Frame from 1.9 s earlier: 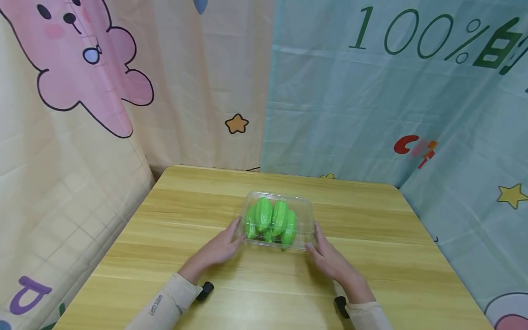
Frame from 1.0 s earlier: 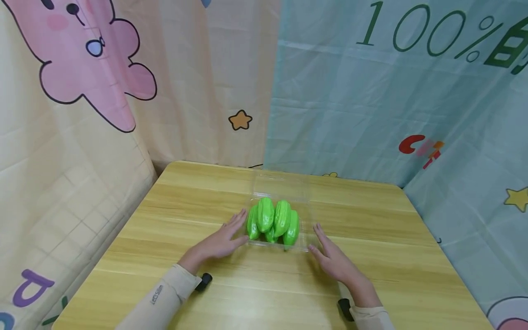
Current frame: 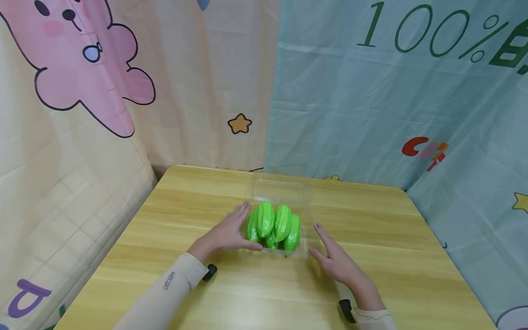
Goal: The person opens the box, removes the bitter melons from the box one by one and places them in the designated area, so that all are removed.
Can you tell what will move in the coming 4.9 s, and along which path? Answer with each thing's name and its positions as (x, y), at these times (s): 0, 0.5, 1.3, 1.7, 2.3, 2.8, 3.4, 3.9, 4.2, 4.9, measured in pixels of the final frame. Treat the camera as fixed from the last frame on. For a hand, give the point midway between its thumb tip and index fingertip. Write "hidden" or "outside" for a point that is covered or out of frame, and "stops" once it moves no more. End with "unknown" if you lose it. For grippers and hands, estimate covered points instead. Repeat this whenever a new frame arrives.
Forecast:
right hand: (311, 237) (308, 228) (305, 217) (300, 212) (295, 214) (292, 213) (289, 215) (287, 215) (286, 215) (280, 219)

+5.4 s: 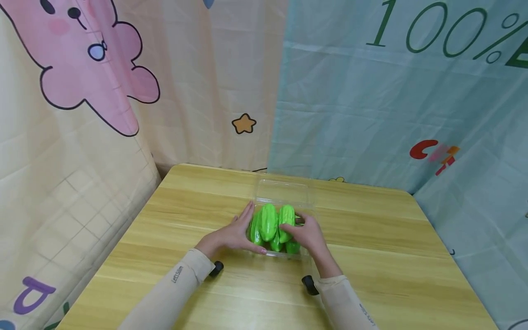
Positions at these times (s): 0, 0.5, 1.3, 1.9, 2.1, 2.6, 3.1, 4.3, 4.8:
green bitter melon: (287, 223) (290, 220) (302, 215) (311, 214) (314, 213) (325, 212) (332, 216) (352, 221) (362, 222)
right hand: (286, 220) (291, 217) (304, 213) (312, 212) (315, 211) (326, 210) (333, 213) (353, 221) (364, 222)

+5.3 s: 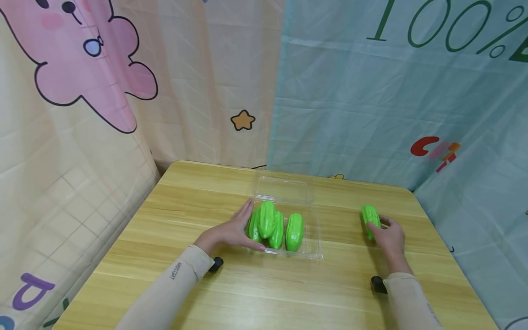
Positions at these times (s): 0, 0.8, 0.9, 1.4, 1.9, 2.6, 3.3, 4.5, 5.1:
green bitter melon: (371, 222) (384, 224) stops
right hand: (374, 221) (387, 225) (388, 225) (388, 225) (388, 226) (385, 211) (361, 197) (335, 201) (319, 206)

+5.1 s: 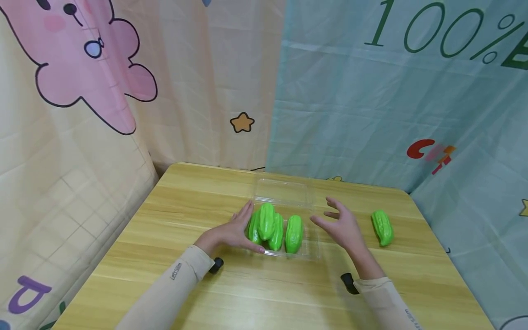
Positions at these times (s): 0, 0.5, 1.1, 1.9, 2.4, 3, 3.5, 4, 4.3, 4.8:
green bitter melon: (295, 234) (295, 234) (295, 234) (295, 234) (294, 233) (292, 232) (291, 229) (293, 226) (294, 223) (300, 216)
right hand: (318, 207) (309, 212) (299, 222) (293, 226) (293, 228) (290, 232) (290, 230) (291, 225) (292, 223) (299, 219)

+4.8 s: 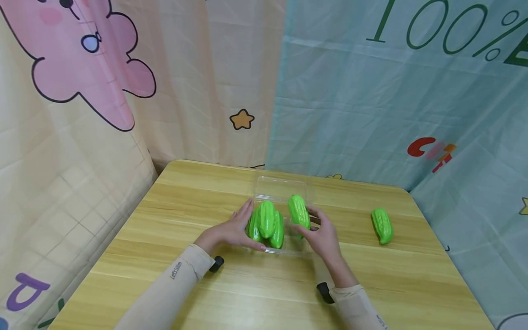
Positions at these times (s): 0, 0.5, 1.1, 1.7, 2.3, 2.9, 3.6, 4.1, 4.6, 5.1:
green bitter melon: (299, 214) (309, 212) (325, 210) (341, 211) (358, 217) (368, 221) (371, 222) stops
right hand: (299, 217) (308, 215) (324, 212) (342, 214) (359, 219) (368, 223) (371, 227) (365, 216) (341, 198) (304, 200)

